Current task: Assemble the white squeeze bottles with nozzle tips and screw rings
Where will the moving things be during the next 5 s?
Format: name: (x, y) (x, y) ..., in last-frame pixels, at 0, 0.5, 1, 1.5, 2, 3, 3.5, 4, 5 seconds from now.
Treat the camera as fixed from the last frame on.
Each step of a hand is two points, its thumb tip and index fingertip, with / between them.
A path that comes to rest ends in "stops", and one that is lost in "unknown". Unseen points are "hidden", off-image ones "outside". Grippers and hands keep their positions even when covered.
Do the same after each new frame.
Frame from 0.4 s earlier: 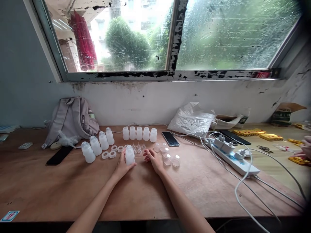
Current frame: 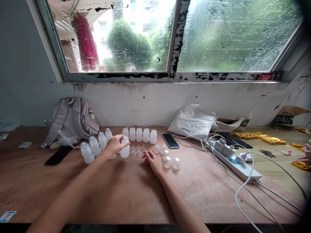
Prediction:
white squeeze bottle: (125, 148) (118, 135) (118, 136) (117, 133) stops
white screw ring: (112, 157) (112, 157) (112, 157) (112, 157) (113, 155) (136, 161) (137, 158) (141, 158) (136, 155)
clear nozzle tip: (138, 153) (138, 153) (138, 153) (138, 153) (140, 154) (144, 156) (138, 159) (141, 158) (137, 156)
left hand: (129, 142)/(126, 138) (122, 129)/(118, 126) (119, 130)/(116, 128) (120, 139)/(120, 137) (114, 156)/(113, 155) (139, 160)/(139, 154) (135, 152)/(136, 155) (139, 159)/(142, 154) (134, 155)/(136, 153)
right hand: (146, 152)/(143, 154) (143, 153)/(143, 158) (143, 153)/(143, 158) (140, 156)/(139, 151) (138, 161)/(135, 157) (146, 153)/(143, 154) (138, 156)/(138, 156) (141, 156)/(144, 158) (139, 155)/(138, 153)

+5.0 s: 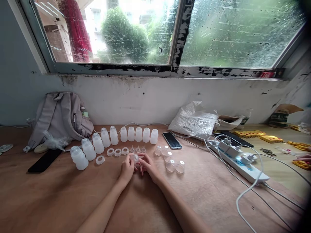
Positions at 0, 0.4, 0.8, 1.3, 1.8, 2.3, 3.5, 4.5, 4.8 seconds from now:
white squeeze bottle: (124, 134) (124, 134) (124, 134) (124, 134) (124, 136) (131, 167) (136, 161) (138, 169) (140, 167)
white screw ring: (136, 159) (136, 160) (136, 161) (141, 156) (141, 155) (142, 154) (143, 160) (143, 159) (145, 161)
clear nozzle tip: (137, 159) (138, 160) (138, 160) (143, 157) (144, 156) (144, 155) (146, 159) (146, 155) (148, 158)
left hand: (134, 159)/(136, 156) (136, 158)/(137, 157) (135, 156)/(136, 159) (131, 144)/(128, 138) (125, 134)/(124, 134) (130, 163)/(132, 161) (130, 164)/(137, 156) (141, 169)/(143, 164) (145, 172)/(145, 162)
right hand: (139, 159)/(138, 156) (140, 161)/(140, 163) (141, 161)/(143, 165) (145, 157)/(145, 160) (146, 158)/(145, 161) (146, 156)/(145, 158) (149, 156)/(151, 164) (149, 159)/(145, 152) (147, 158)/(145, 157)

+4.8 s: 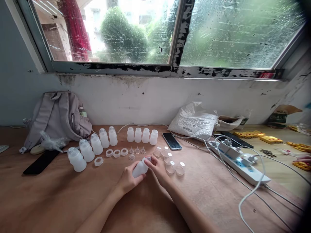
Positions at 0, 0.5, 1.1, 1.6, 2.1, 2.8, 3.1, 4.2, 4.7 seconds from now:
white squeeze bottle: (139, 170) (140, 175) (136, 165) (135, 165) (136, 165) (137, 167) (138, 167) (138, 162) (122, 137)
clear plastic cap: (157, 151) (157, 151) (157, 153) (147, 160) (155, 152) (146, 159) (147, 160) (147, 156) (124, 130)
left hand: (145, 175)/(144, 164) (144, 171)/(146, 172) (138, 170)/(137, 157) (136, 169)/(135, 156) (137, 170)/(136, 157) (137, 172)/(137, 159) (137, 173)/(138, 161) (137, 167)/(136, 155) (113, 156)/(115, 153)
right hand: (146, 161)/(144, 159) (149, 161)/(144, 155) (156, 157)/(156, 145) (149, 161)/(148, 152) (159, 152)/(158, 149) (150, 159)/(147, 155) (148, 161)/(146, 157) (147, 158)/(147, 151) (124, 133)/(122, 127)

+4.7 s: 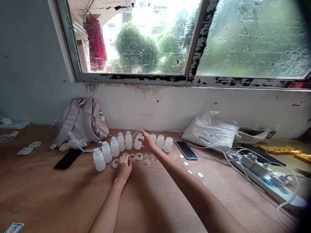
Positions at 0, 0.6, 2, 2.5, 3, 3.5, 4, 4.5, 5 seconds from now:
white screw ring: (132, 157) (132, 158) (151, 169) (151, 171) (155, 173) (155, 173) (153, 171) (135, 158) (131, 160)
clear nozzle tip: (147, 162) (147, 162) (158, 167) (154, 169) (155, 172) (156, 172) (154, 170) (135, 158) (131, 160)
left hand: (130, 159)/(132, 157) (132, 162)/(133, 158) (154, 172)/(153, 165) (151, 167)/(151, 169) (154, 169)/(156, 169) (155, 177)/(157, 172) (150, 172)/(153, 168) (135, 157)/(134, 156) (132, 158)/(132, 156)
right hand: (140, 139)/(138, 132) (135, 136)/(134, 131) (160, 166)/(157, 164) (160, 171)/(155, 166) (157, 171)/(160, 172) (158, 174)/(160, 170) (155, 172)/(155, 168) (150, 145)/(146, 136) (152, 147)/(151, 146)

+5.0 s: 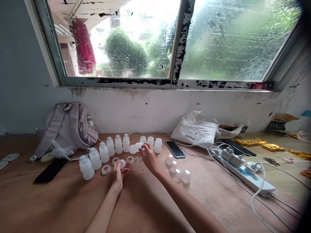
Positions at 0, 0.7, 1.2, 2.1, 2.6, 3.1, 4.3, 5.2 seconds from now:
white squeeze bottle: (136, 148) (146, 168) (144, 172) (146, 174) (150, 178) (141, 179) (143, 178) (137, 176)
white screw ring: (121, 164) (130, 165) (136, 168) (137, 168) (140, 168) (133, 173) (138, 166) (138, 164)
clear nozzle tip: (121, 164) (130, 166) (133, 167) (134, 166) (136, 164) (129, 171) (136, 162) (139, 159)
clear plastic cap: (176, 175) (176, 175) (176, 175) (176, 175) (176, 175) (176, 175) (176, 175) (151, 167)
left hand: (122, 162)/(122, 160) (129, 164)/(130, 160) (136, 166)/(132, 160) (134, 165)/(133, 158) (138, 169)/(137, 160) (138, 168)/(137, 165) (143, 170)/(143, 167) (140, 167)/(137, 163)
right hand: (141, 149)/(140, 148) (146, 175)/(147, 164) (146, 177)/(143, 165) (144, 178)/(144, 168) (150, 167)/(143, 174) (140, 185)/(140, 173) (146, 172)/(145, 179) (147, 170)/(150, 167)

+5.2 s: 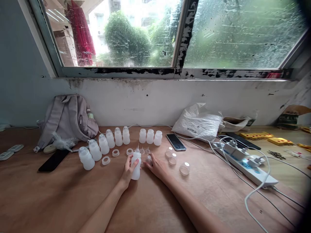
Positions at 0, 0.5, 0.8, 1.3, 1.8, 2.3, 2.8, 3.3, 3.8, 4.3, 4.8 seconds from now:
white squeeze bottle: (136, 167) (142, 167) (144, 167) (144, 166) (144, 166) (144, 165) (136, 135) (133, 135) stops
white screw ring: (137, 156) (147, 160) (149, 163) (149, 160) (148, 161) (148, 161) hidden hidden hidden hidden hidden
white screw ring: (106, 161) (106, 161) (106, 161) (106, 161) (106, 161) (106, 161) (106, 161) (115, 160) (124, 160) (135, 159) (139, 164)
clear nozzle tip: (138, 151) (149, 157) hidden hidden hidden hidden hidden hidden hidden hidden hidden
clear nozzle tip: (148, 151) (148, 151) (148, 151) (148, 151) (148, 151) (148, 151) (148, 151) (148, 151) (148, 151) (141, 162) (140, 164)
clear plastic cap: (150, 159) (158, 155) (153, 156) (153, 158) (152, 157) (150, 157) (138, 129) (133, 129) stops
left hand: (139, 159)/(136, 155) (147, 170)/(144, 159) (149, 170)/(148, 160) (149, 171)/(147, 161) (150, 173)/(148, 164) (149, 171)/(146, 161) (127, 157)/(121, 149) (127, 160)/(121, 151) (138, 171)/(144, 164) (138, 162)/(134, 154) (143, 169)/(140, 160)
right hand: (146, 161)/(149, 158) (161, 148)/(156, 152) (154, 155)/(151, 155) (153, 156)/(149, 153) unknown

